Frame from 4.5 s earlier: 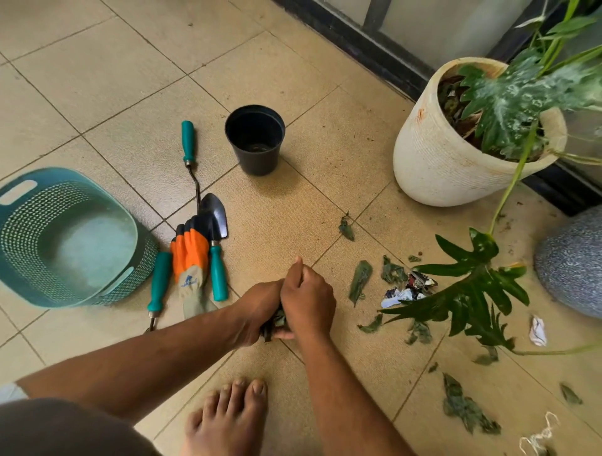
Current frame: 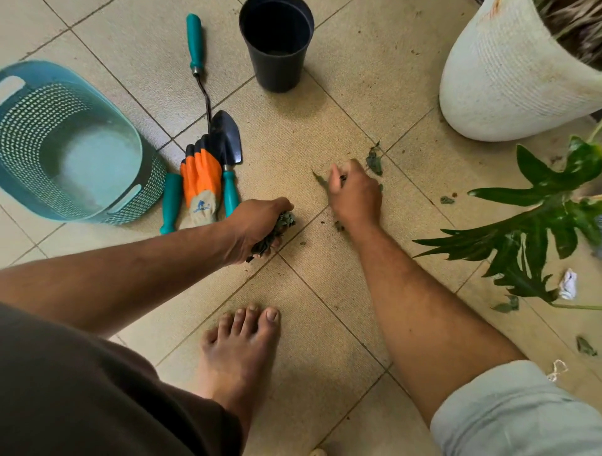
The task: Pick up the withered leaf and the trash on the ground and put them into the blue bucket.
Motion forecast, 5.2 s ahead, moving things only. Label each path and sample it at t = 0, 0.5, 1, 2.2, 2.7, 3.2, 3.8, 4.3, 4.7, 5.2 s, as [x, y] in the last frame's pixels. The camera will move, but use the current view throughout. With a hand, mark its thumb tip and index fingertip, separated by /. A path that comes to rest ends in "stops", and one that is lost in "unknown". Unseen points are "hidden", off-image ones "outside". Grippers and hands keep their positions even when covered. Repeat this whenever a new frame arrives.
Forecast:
bunch of withered leaves with paper scrap: [275, 232] [270, 236] [267, 237] [268, 239] [263, 209] [250, 130] hidden hidden hidden hidden
small bunch of withered leaves: [329, 181] [371, 167] [412, 189] [364, 224] [328, 239] [447, 247] hidden hidden hidden hidden
left hand: [250, 262]/[257, 258] [254, 272]/[254, 268] [272, 288]/[258, 278] [275, 291]/[260, 270] unknown
right hand: [330, 171]/[339, 177] [366, 164]/[377, 156] [433, 169]/[418, 182] [377, 190]/[372, 211] [324, 216]/[328, 229] [442, 85]/[482, 146] unknown

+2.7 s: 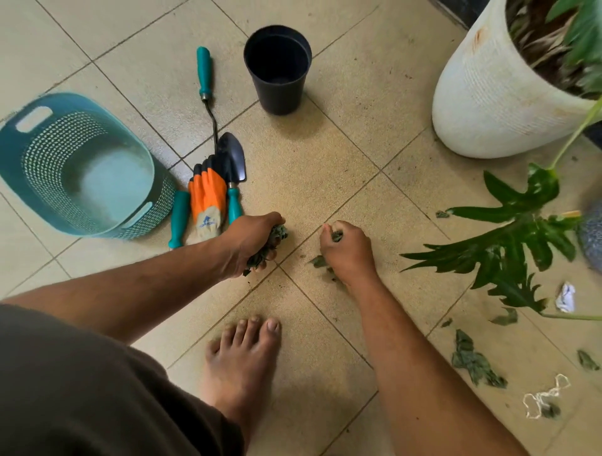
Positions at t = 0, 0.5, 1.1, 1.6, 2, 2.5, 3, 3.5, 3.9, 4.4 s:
bunch of withered leaves with paper scrap: [267, 233] [259, 202] hidden hidden hidden hidden hidden hidden hidden hidden
small bunch of withered leaves: [326, 252] [366, 293] hidden hidden hidden hidden hidden hidden hidden hidden
right hand: [323, 231]/[327, 243] [405, 124]/[438, 175] unknown

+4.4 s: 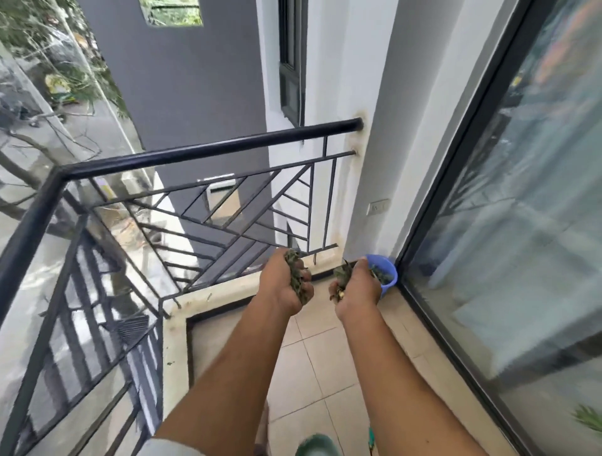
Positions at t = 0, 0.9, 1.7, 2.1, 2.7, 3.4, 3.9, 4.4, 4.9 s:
bunch of withered leaves with paper scrap: [295, 274] [354, 222] [374, 259] [373, 277] [377, 282] [377, 282] hidden hidden hidden
small bunch of withered leaves: [342, 277] [400, 254] [385, 274] [378, 280] [382, 285] [382, 285] hidden hidden hidden
left hand: [296, 257]/[292, 262] [358, 200]/[354, 198] [380, 232]/[388, 237] [378, 254]/[378, 261] [402, 217]/[404, 220] [493, 167]/[478, 189] [565, 179]/[551, 197] outside outside
right hand: [358, 258]/[347, 267] [414, 222]/[405, 226] [404, 246]/[398, 247] [390, 260]/[386, 260] [415, 226]/[412, 225] [496, 181]/[487, 185] [578, 210]/[570, 209] outside outside

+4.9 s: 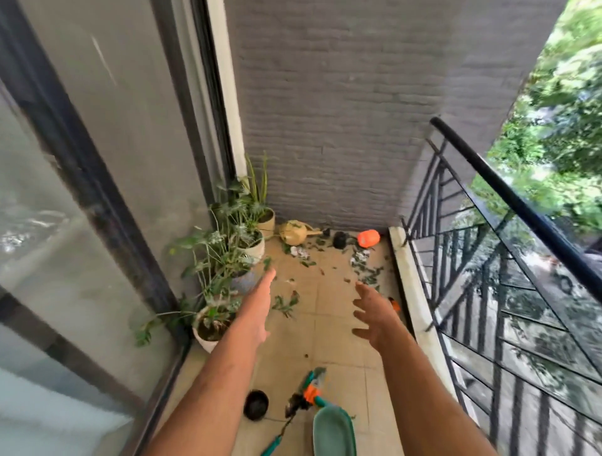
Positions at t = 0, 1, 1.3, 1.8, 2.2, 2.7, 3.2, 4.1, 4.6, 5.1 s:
left hand: [273, 266]/[269, 285] [293, 257]/[292, 274] [310, 252]/[309, 268] [339, 227]/[333, 243] [327, 219]/[324, 237] [305, 204]/[309, 216] [305, 227]/[309, 237] [318, 305]/[318, 307] [306, 337]/[301, 343] [300, 347]/[291, 351]
right hand: [355, 285]/[351, 289] [379, 275]/[374, 280] [385, 267]/[380, 273] [416, 240]/[406, 244] [411, 219]/[402, 224] [372, 193]/[368, 195] [352, 205]/[348, 209] [322, 249]/[321, 254] [297, 289]/[296, 293] [290, 297]/[289, 300]

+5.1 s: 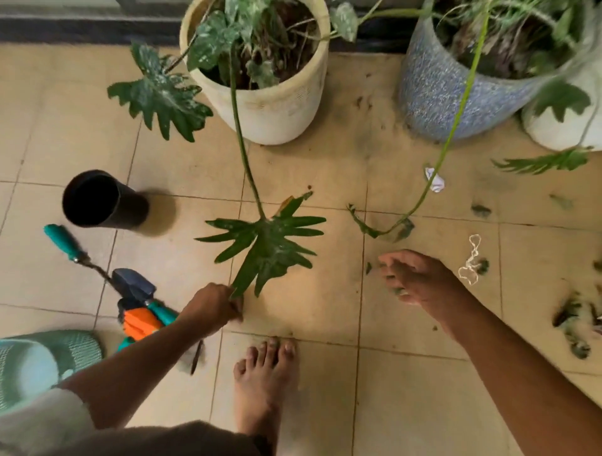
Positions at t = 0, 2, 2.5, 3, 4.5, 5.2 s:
clump of dark green withered leaves: [404, 270] [404, 270] [404, 270] [369, 276] hidden [355, 273]

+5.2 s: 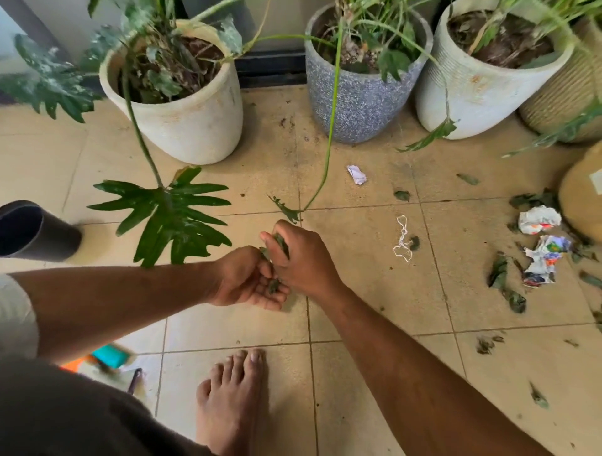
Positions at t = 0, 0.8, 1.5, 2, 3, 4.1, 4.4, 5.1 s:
clump of dark green withered leaves: [277, 248] [262, 268] [239, 275] [247, 280] hidden [250, 294] [267, 286] [266, 279]
white string: [403, 240] [403, 240] [403, 240] [403, 240] [403, 240] [360, 267] [290, 259] [268, 271]
left hand: [260, 285]/[267, 289] [282, 339]/[264, 318] [271, 260]/[249, 269] [275, 254]/[265, 279] [271, 261]/[251, 271] [273, 272]/[263, 292] [283, 259]/[297, 283] [286, 257]/[292, 265]
right hand: [266, 233]/[283, 246] [275, 253]/[270, 243] [317, 287]/[316, 283] [283, 257]/[287, 253] [392, 216]/[408, 182] [364, 277]/[366, 268] [302, 264]/[297, 255] [278, 278]/[269, 267]

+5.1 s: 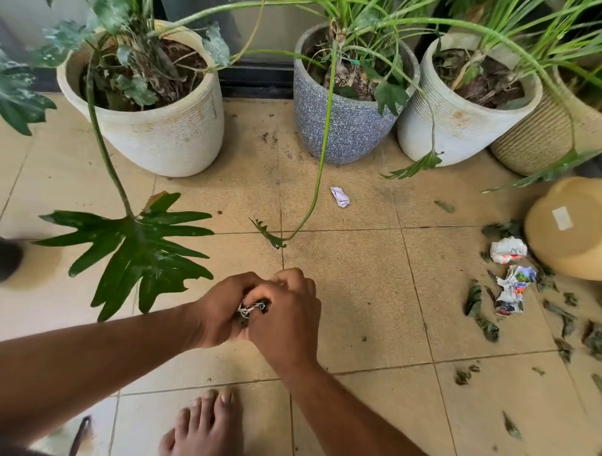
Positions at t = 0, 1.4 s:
white string: [249, 308] [286, 271]
small crumpled white paper: [340, 196] [408, 277]
left hand: [268, 287]/[275, 297] [319, 257]/[292, 261]
right hand: [259, 311]/[250, 300] [414, 288]/[401, 280]

